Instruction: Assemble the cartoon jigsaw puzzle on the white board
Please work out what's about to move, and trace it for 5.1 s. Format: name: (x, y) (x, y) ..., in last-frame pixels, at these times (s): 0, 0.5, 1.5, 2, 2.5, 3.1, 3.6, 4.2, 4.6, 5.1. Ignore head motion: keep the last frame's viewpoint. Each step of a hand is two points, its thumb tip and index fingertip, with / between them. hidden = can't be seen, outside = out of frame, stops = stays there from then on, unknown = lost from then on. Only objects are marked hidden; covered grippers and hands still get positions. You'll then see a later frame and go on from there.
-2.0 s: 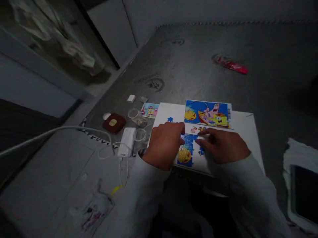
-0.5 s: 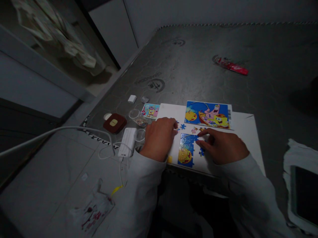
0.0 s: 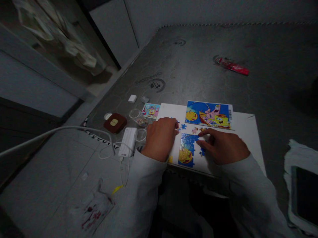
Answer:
left hand: (176, 131)/(176, 128) (184, 137)/(179, 134) (187, 142)/(184, 137) (186, 142)/(184, 138) (186, 141)/(184, 140) stops

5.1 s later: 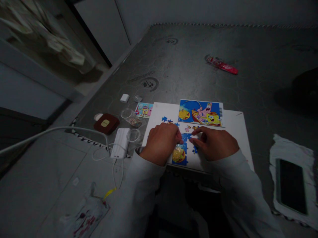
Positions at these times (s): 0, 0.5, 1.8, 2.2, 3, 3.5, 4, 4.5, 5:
left hand: (180, 140)/(178, 140) (180, 139)/(178, 140) (179, 139)/(178, 140) (179, 139)/(178, 138) (188, 140)/(188, 135) stops
right hand: (193, 138)/(194, 135) (193, 138)/(192, 135) (194, 138)/(195, 133) (202, 141)/(202, 138) (198, 139)/(198, 136) (197, 138)/(196, 135) (196, 138)/(196, 136) (197, 139)/(195, 136) (197, 150)/(197, 144)

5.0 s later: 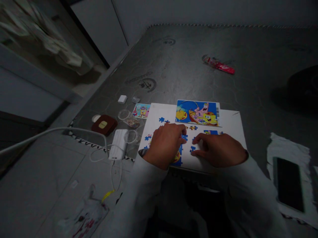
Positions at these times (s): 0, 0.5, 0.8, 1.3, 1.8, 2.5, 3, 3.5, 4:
small blue jigsaw piece: (194, 139) (194, 139) (196, 140) (198, 141) (194, 140) (187, 138) stops
small blue jigsaw piece: (192, 149) (191, 140) (191, 137) (188, 149) (188, 149) (188, 149) (188, 149) (188, 148) (195, 143)
right hand: (195, 151)/(195, 144) (191, 141)/(191, 137) (193, 140)/(192, 135) (199, 145)/(198, 139) (197, 141)/(196, 138) (191, 139)/(190, 138) (194, 138)/(193, 135) (191, 148)/(191, 144) (199, 144)/(198, 141)

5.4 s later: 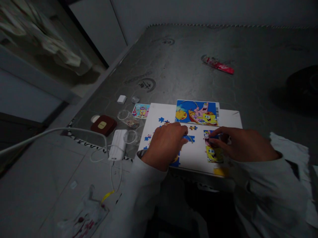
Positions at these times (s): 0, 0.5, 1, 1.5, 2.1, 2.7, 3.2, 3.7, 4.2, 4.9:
SpongeBob and Patrick puzzle section: (213, 147) (212, 146) (212, 146) (206, 150) (209, 149) (210, 150) (209, 153) stops
left hand: (185, 140)/(184, 135) (183, 139)/(183, 134) (189, 141)/(190, 136) (187, 139)/(188, 135) (187, 139)/(187, 136) (172, 144)/(167, 140) (169, 148)/(168, 143) (149, 132)/(149, 130) (164, 127)/(167, 125) (159, 122)/(159, 121)
right hand: (210, 141)/(212, 138) (214, 145)/(216, 134) (212, 146)/(213, 131) (204, 150)/(206, 135) (208, 150)/(209, 135) (209, 150)/(210, 135) (227, 140)/(233, 137) (223, 138)/(226, 137) (215, 138)/(218, 135) (214, 137)/(216, 135)

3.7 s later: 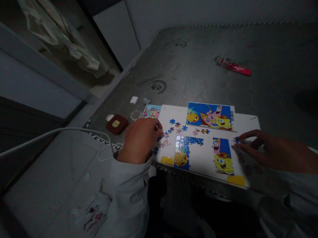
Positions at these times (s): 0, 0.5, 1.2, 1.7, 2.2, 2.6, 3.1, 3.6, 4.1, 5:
small blue jigsaw piece: (236, 140) (229, 138) (228, 140) (209, 142) (205, 142) stops
left hand: (160, 133)/(160, 131) (175, 129)/(177, 127) (170, 124)/(170, 122) (203, 138)/(207, 135) (198, 143)/(198, 137) (199, 142)/(198, 137) (199, 143)/(198, 137) (203, 143)/(202, 138) (204, 142)/(202, 136) (206, 137)/(204, 136)
right hand: (238, 144)/(241, 143) (229, 143)/(232, 140) (228, 143)/(230, 140) (212, 139)/(210, 140) (209, 139)/(210, 143) (209, 139)/(211, 143) (210, 141)/(214, 139) (218, 157)/(218, 140) (217, 158)/(213, 139) (215, 142)/(219, 137)

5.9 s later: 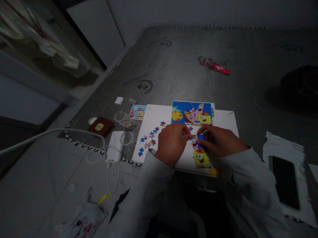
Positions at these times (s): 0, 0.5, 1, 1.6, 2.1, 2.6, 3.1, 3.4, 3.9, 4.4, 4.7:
blue puzzle section with yellow jellyfish: (172, 160) (172, 160) (172, 160) (169, 151) (168, 148) stops
left hand: (190, 136)/(189, 136) (183, 131)/(181, 132) (160, 137)/(156, 139) (165, 138)/(157, 139) (163, 136)/(157, 137) stops
right hand: (198, 141)/(199, 136) (198, 140)/(199, 136) (209, 139)/(209, 137) (206, 141)/(207, 136) (203, 147)/(205, 135) (204, 148)/(205, 136) (204, 149)/(204, 137) stops

